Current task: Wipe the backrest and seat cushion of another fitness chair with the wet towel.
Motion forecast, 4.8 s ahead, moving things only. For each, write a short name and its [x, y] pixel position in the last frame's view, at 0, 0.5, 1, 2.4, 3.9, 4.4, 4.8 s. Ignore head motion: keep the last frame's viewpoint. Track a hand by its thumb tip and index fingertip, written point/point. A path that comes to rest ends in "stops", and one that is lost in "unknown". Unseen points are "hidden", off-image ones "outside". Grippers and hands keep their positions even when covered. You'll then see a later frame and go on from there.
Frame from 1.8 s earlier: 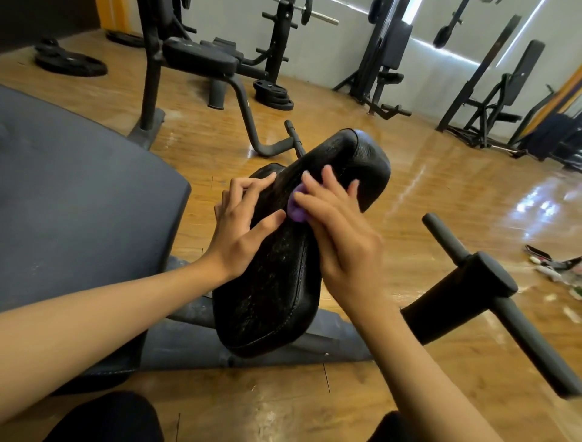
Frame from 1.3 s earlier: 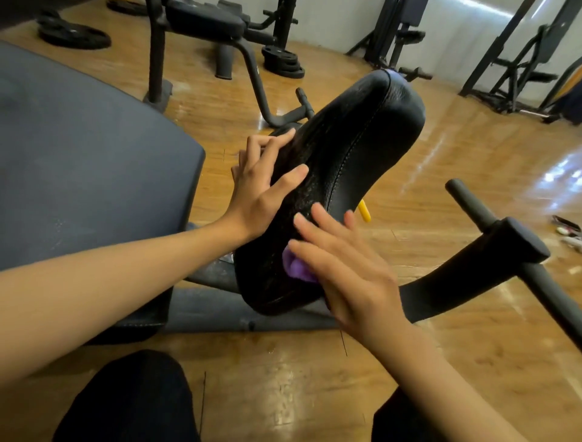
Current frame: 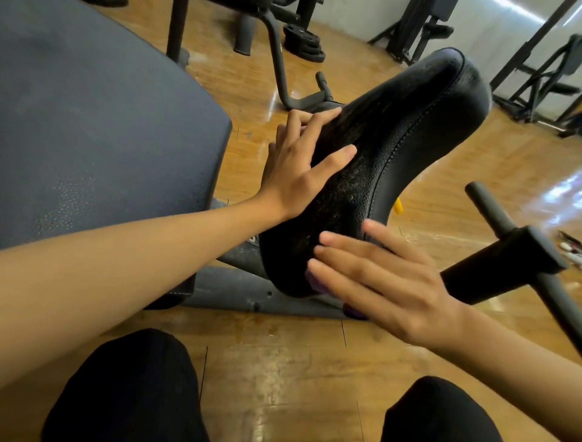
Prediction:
purple towel: [318, 283] [364, 201] [409, 119] [382, 109] [426, 38] hidden hidden
left hand: [349, 143]/[341, 114] [345, 145]/[340, 116] [345, 146]/[339, 114] [278, 178]/[274, 148] [224, 197]/[216, 162] stops
right hand: [336, 263]/[322, 240] [287, 284]/[270, 269] [439, 80]/[436, 68] [391, 132]/[379, 121] [443, 25]/[424, 27] [348, 203]/[325, 205] [349, 171]/[330, 164]

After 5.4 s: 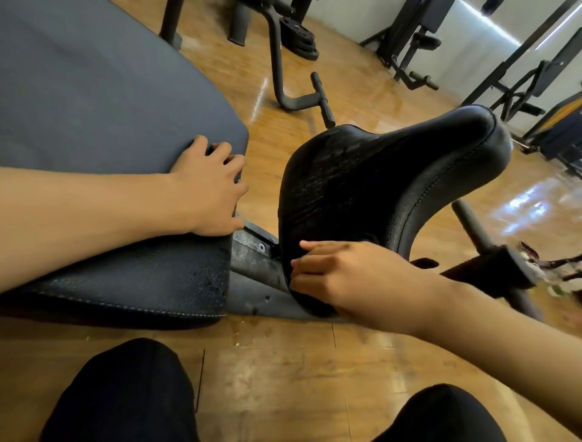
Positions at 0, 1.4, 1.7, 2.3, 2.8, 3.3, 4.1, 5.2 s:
purple towel: hidden [328, 297] [339, 175] hidden hidden hidden hidden hidden
right hand: [317, 285]/[299, 286] [357, 299]/[323, 267] [357, 189]/[337, 164] [437, 132]/[420, 117] [430, 151]/[410, 129] [334, 264]/[307, 253] [340, 175]/[332, 161] [377, 178]/[361, 164]

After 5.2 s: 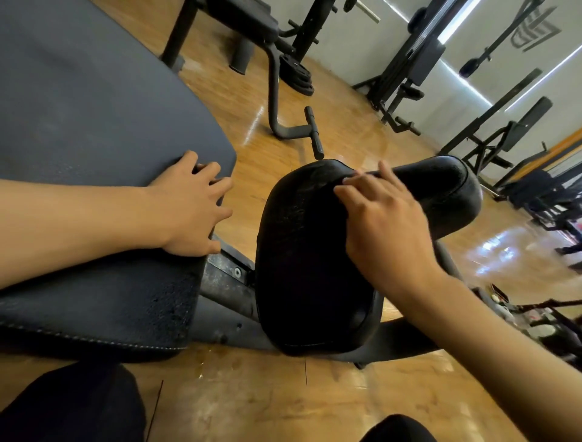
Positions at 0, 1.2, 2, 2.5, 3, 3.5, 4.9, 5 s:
right hand: [356, 214]/[342, 199] [321, 177]/[317, 150] [329, 179]/[325, 156] [330, 271]/[318, 222] [306, 180]/[304, 168] [299, 189]/[302, 166] [264, 261]/[245, 234] [275, 202]/[272, 194]

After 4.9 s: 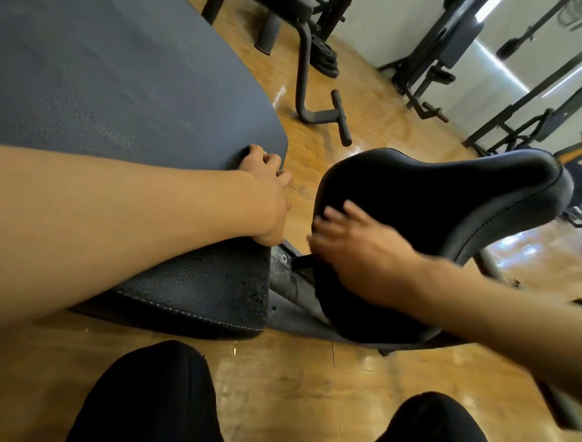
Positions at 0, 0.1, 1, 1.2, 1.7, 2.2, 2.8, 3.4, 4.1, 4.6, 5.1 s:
purple towel: hidden hidden hidden hidden hidden hidden hidden hidden [547, 127] [517, 152] [410, 163]
left hand: [277, 226]/[276, 194] [279, 225]/[278, 195] [277, 225]/[276, 200] [281, 230]/[276, 200] [280, 229]/[274, 199] [280, 230]/[277, 198] [281, 230]/[276, 198] [291, 230]/[279, 195] [529, 162]/[463, 156] [468, 137]/[410, 148] [447, 152]/[400, 162]
right hand: [327, 250]/[306, 222] [330, 190]/[324, 182] [329, 168]/[328, 167] [311, 216]/[303, 211] [326, 199]/[316, 192] [329, 269]/[306, 247] [378, 159]/[374, 156] [478, 164]/[460, 151] [555, 126]/[533, 124] [520, 143]/[483, 136] [416, 161]/[391, 143]

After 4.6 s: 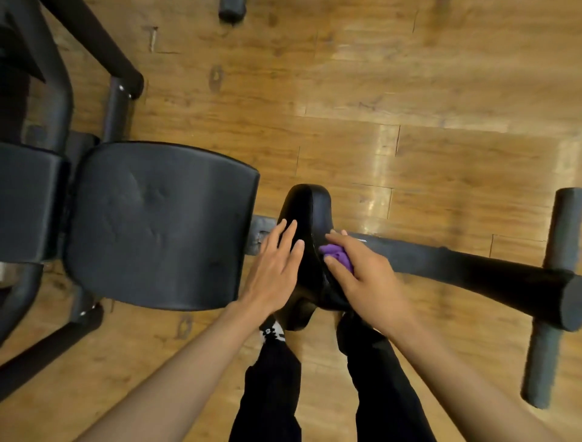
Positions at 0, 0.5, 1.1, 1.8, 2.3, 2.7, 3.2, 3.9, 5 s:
purple towel: [336, 256] [312, 218] [321, 242] [324, 241] [333, 260] [334, 274] [316, 230] [305, 175] [285, 185]
left hand: [300, 240]/[295, 219] [302, 237]/[301, 219] [296, 239]/[300, 222] [295, 242]/[299, 221] [297, 238]/[299, 219] [297, 242]/[300, 220] [296, 241]/[299, 221] [287, 221]/[294, 213] [301, 217]/[293, 198]
right hand: [327, 257]/[325, 230] [306, 224]/[308, 190] [316, 245]/[299, 230] [319, 238]/[305, 232] [326, 262]/[322, 240] [329, 275]/[334, 250] [315, 230]/[323, 223] [309, 177]/[303, 171] [286, 187]/[280, 190]

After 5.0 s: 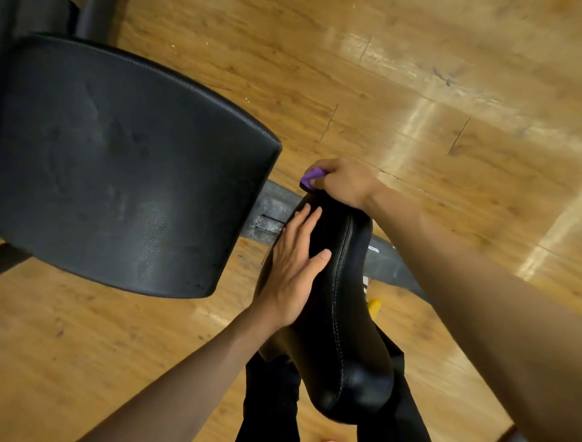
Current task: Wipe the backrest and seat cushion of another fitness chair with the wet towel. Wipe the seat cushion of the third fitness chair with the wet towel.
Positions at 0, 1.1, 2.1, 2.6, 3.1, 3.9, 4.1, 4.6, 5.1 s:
purple towel: [313, 178] [333, 204] [343, 264] [351, 273] [316, 172] [460, 316] outside outside outside
left hand: [325, 247]/[320, 208] [317, 244]/[321, 206] [317, 247]/[316, 214] [319, 247]/[318, 215] [316, 245]/[319, 213] [338, 278]/[345, 252] outside/[338, 407] outside outside
right hand: [313, 182]/[304, 182] [336, 214]/[333, 181] [347, 285]/[326, 254] [353, 280]/[335, 255] [318, 176]/[308, 180] [441, 312]/[442, 308] outside outside outside

